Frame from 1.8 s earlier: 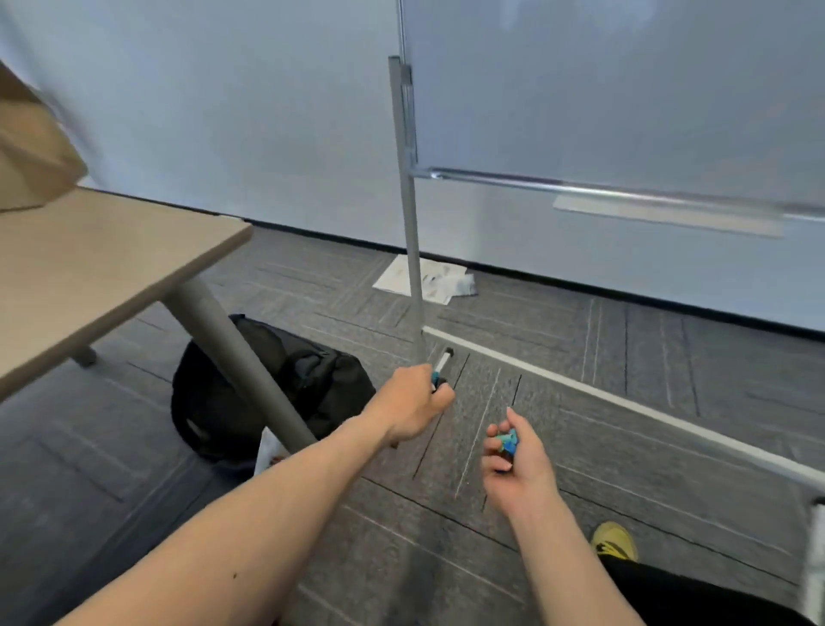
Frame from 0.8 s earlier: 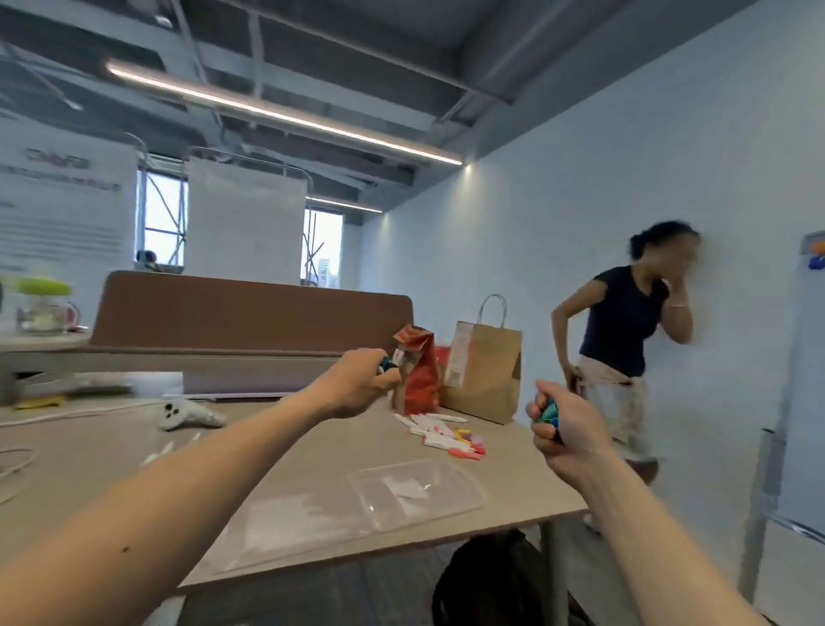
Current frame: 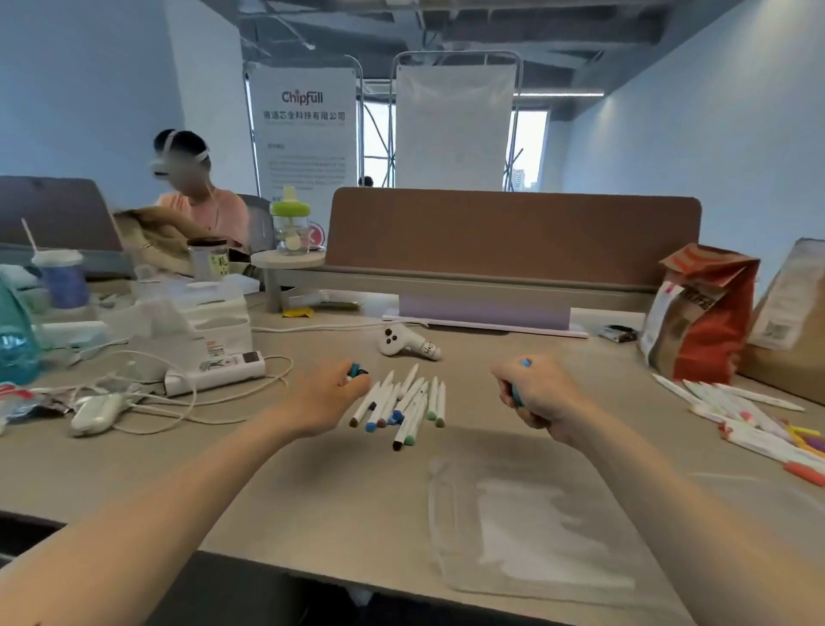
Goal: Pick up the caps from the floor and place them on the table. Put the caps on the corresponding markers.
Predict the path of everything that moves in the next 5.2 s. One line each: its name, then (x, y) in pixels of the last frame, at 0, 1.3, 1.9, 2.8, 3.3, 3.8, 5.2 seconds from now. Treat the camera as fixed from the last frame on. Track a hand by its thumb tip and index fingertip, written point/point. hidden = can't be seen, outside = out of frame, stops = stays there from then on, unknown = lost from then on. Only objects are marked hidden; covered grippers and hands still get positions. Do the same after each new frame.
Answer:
handful of marker caps: (356, 372) (474, 376) hidden hidden hidden hidden hidden
handful of marker caps: (518, 391) (491, 379) hidden hidden hidden hidden hidden
black marker cap: hidden hidden (465, 378) (465, 378) (465, 378) (465, 378) (448, 351)
left hand: (369, 376)/(357, 395) (476, 380)/(474, 372) (445, 358)/(447, 351) (384, 371)/(375, 378) (390, 366)/(380, 372) (434, 402)/(403, 398) (414, 400)/(400, 400)
right hand: (499, 374)/(508, 392) (481, 387)/(483, 380) (480, 373)/(479, 372) (455, 371)/(453, 376) (463, 368)/(460, 372) (455, 372)/(458, 375) (452, 357)/(439, 353)

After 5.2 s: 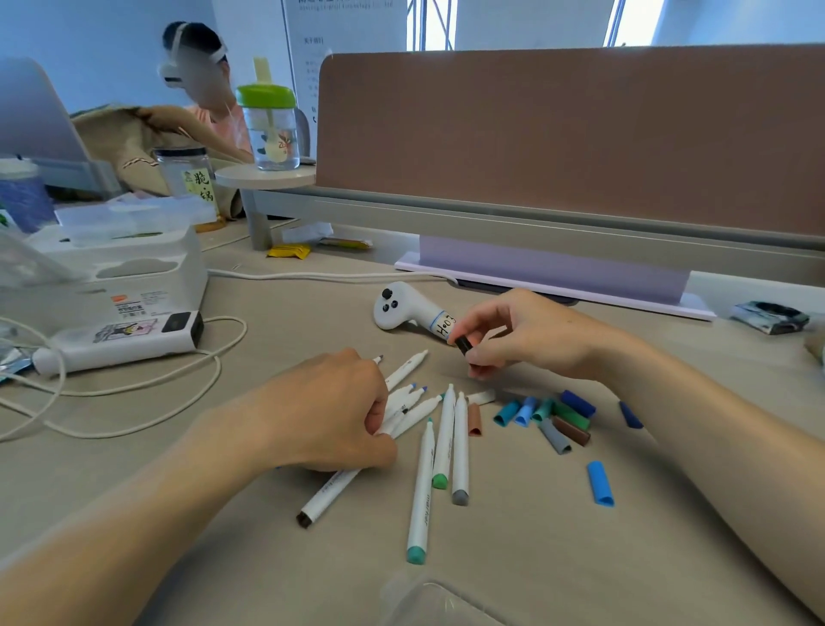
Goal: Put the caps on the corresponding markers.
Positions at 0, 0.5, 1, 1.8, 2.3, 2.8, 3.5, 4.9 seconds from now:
white marker with black end: (346, 474) (364, 361) (354, 348) (348, 342) (348, 343) (353, 353) (315, 326) (425, 417)
black marker cap: (465, 346) (453, 336) (448, 324) (430, 318) (431, 321) (420, 345) (378, 317) (469, 400)
white VR controller: (410, 310) (410, 310) (410, 310) (410, 310) (410, 310) (410, 310) (414, 308) (336, 295)
left hand: (390, 435)/(368, 429) (396, 353)/(394, 354) (392, 347)/(395, 342) (395, 341)/(396, 328) (396, 343)/(397, 332) (407, 360)/(399, 351) (364, 336)/(359, 335) (440, 413)/(437, 409)
right hand: (471, 356)/(449, 347) (454, 348)/(443, 330) (446, 334)/(421, 304) (449, 328)/(437, 316) (449, 330)/(436, 318) (433, 353)/(428, 340) (456, 342)/(460, 319) (516, 376)/(512, 379)

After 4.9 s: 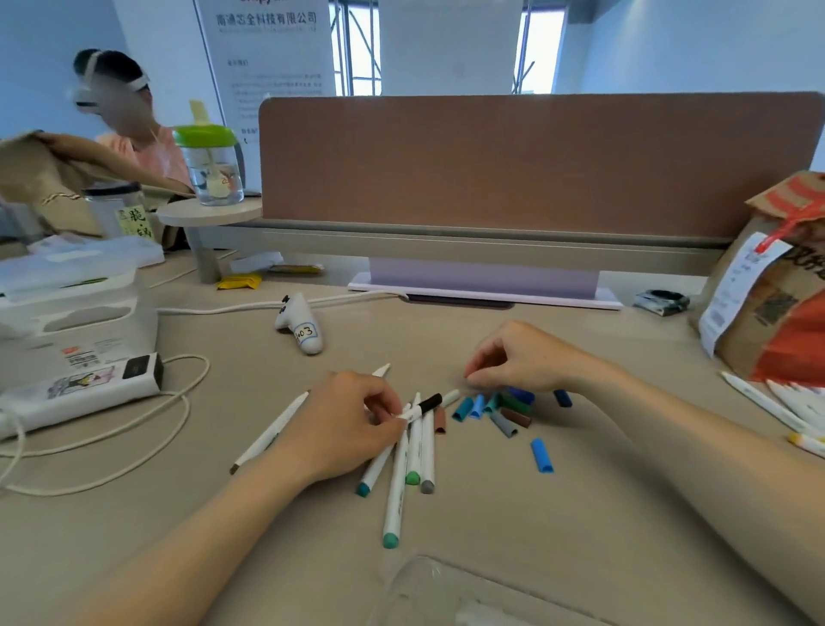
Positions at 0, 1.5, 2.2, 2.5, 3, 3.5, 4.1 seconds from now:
white marker with black end: (397, 421) (339, 486) stops
black marker cap: (431, 403) (382, 421) stops
white marker with teal end: (376, 465) (376, 465) (384, 458) (387, 440) (381, 431) (383, 424) (390, 421)
teal marker cap: (463, 408) (463, 408) (463, 408) (463, 408) (463, 408) (464, 404) (457, 390)
left hand: (407, 418)/(404, 415) (386, 429)/(372, 440) (391, 454)/(371, 461) (389, 434)/(370, 454) (385, 424)/(375, 448) (384, 420)/(381, 437) (392, 421)/(393, 429)
right hand: (467, 377)/(465, 380) (483, 408)/(479, 410) (513, 383)/(506, 382) (484, 398)/(473, 383) (472, 413)/(468, 403) (464, 408)/(452, 404) (465, 392)/(454, 388)

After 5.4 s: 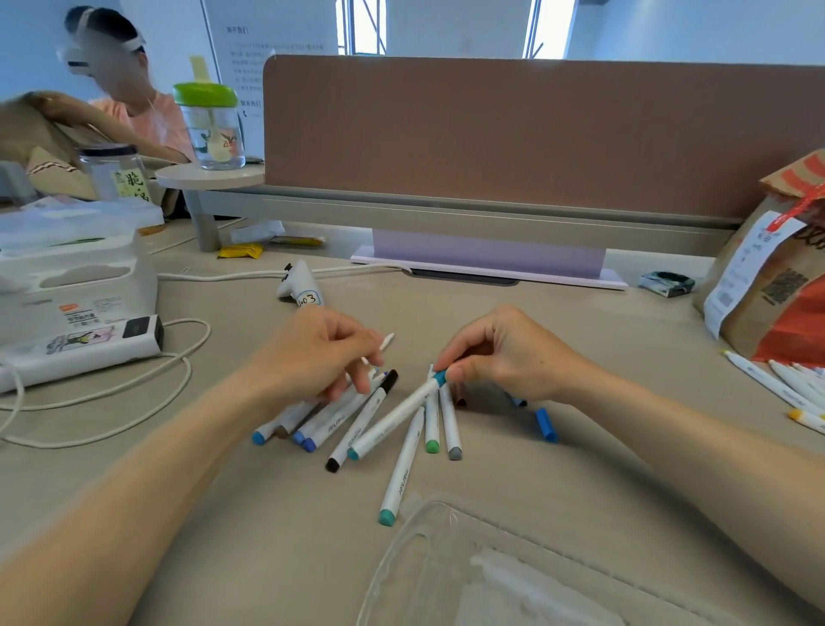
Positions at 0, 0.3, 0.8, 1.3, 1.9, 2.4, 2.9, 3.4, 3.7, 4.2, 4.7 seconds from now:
white marker with black end: (360, 425) (360, 425) (349, 429) (324, 447) (222, 395) (214, 394) (211, 402) stops
black marker cap: (389, 381) (389, 381) (398, 389) (383, 402) (278, 327) (268, 350) stops
white marker with teal end: (394, 418) (368, 432) (364, 436) (341, 449) (239, 384) (224, 401) (222, 409) stops
teal marker cap: (441, 378) (411, 387) (414, 394) (395, 407) (291, 329) (283, 356) stops
white marker with dark brown end: (280, 388) (280, 388) (280, 388) (280, 388) (280, 388) (280, 388) (266, 397) (298, 371) (335, 386) (338, 375) (331, 372)
dark brown marker cap: hidden hidden hidden hidden hidden hidden hidden hidden (519, 373) (403, 306) (381, 324)
left hand: (382, 334)/(383, 367) (375, 378)/(361, 405) (396, 423)/(355, 418) (375, 438)/(340, 420) (278, 363)/(246, 386) (283, 367)/(261, 359) (292, 385)/(267, 392) (319, 361)/(286, 384) (357, 367)/(342, 392) (354, 360)/(347, 379) (351, 357)/(346, 376)
right hand: (447, 372)/(434, 369) (412, 386)/(397, 382) (456, 346)/(452, 351) (445, 358)/(442, 365) (443, 359)/(437, 365) (456, 362)/(448, 366) (467, 397)/(449, 385) (519, 392)/(523, 386) (512, 374)/(518, 378) (401, 299)/(396, 297) (388, 320)/(378, 316)

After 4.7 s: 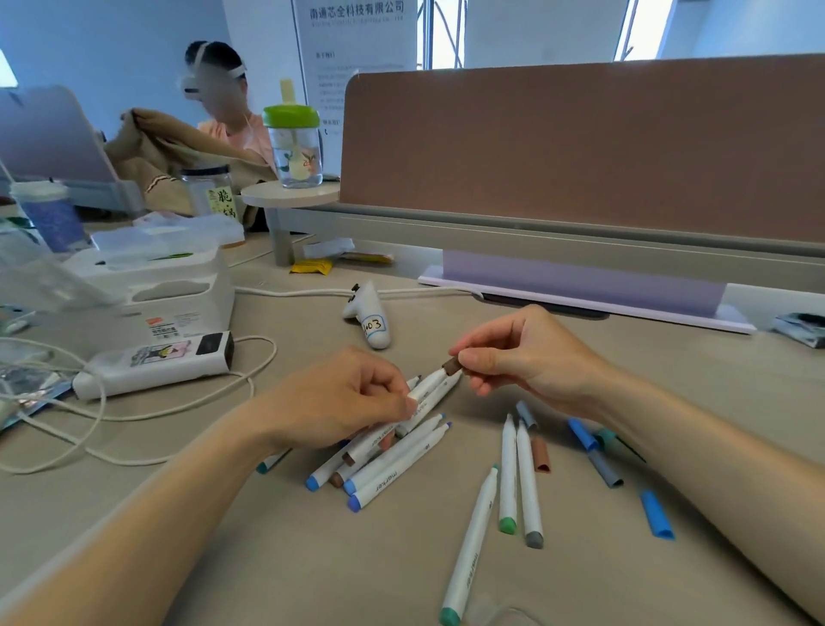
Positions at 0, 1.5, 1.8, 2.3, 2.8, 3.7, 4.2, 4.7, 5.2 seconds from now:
white marker with dark brown end: (393, 417) (319, 427) (304, 446) stops
dark brown marker cap: (452, 365) (359, 383) stops
white marker with light brown end: (353, 470) (353, 470) (353, 470) (370, 456) (370, 444) (413, 415) (414, 413) (416, 419) (406, 426)
light brown marker cap: (540, 454) (540, 454) (540, 454) (540, 454) (534, 453) (483, 361) (476, 371) (471, 373) (461, 380)
left hand: (416, 401)/(409, 422) (355, 400)/(330, 402) (387, 420)/(370, 422) (398, 435)/(378, 434) (386, 439)/(364, 432) (414, 408)/(412, 420) (418, 409)/(416, 412) (419, 414)/(423, 411) (408, 409)/(424, 411)
right hand: (461, 361)/(448, 355) (470, 360)/(464, 368) (496, 385)/(497, 391) (539, 435)/(528, 430) (535, 457)/(529, 448) (496, 360)/(486, 359) (487, 369)/(475, 367) (482, 367)/(468, 365) (472, 370)/(464, 375)

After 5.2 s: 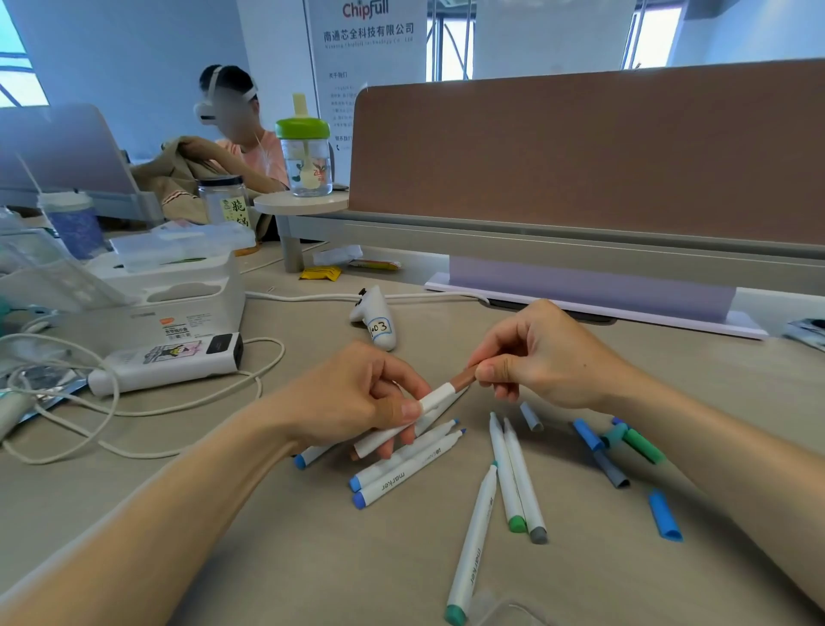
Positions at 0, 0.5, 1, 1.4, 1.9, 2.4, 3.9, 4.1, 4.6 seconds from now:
white marker with light brown end: (407, 418) (343, 373) (350, 406) (355, 413) (338, 438) (338, 438) hidden hidden hidden
light brown marker cap: (464, 378) (388, 338) (400, 388) (401, 391) (394, 394) (394, 394) hidden hidden hidden
white marker with navy end: (381, 400) (381, 400) (381, 400) (381, 400) (375, 433) (390, 417) (473, 482) (449, 472) (439, 436)
navy marker cap: (686, 439) (686, 439) (686, 439) (686, 439) (686, 439) (686, 439) (685, 446) (668, 415) (566, 376)
left hand: (412, 406)/(427, 408) (354, 363)/(362, 368) (366, 387)/(372, 393) (373, 404)/(372, 393) (385, 435)/(374, 426) (392, 415)/(374, 433) (466, 419)/(472, 457) (457, 412)/(462, 450) (446, 409)/(445, 429)
right hand: (476, 368)/(467, 373) (461, 353)/(453, 358) (457, 372)/(450, 379) (462, 372)/(454, 383) (495, 340)/(490, 354) (524, 368)/(528, 383) (677, 442)/(661, 434) (663, 408)/(651, 407) (566, 388)/(555, 367)

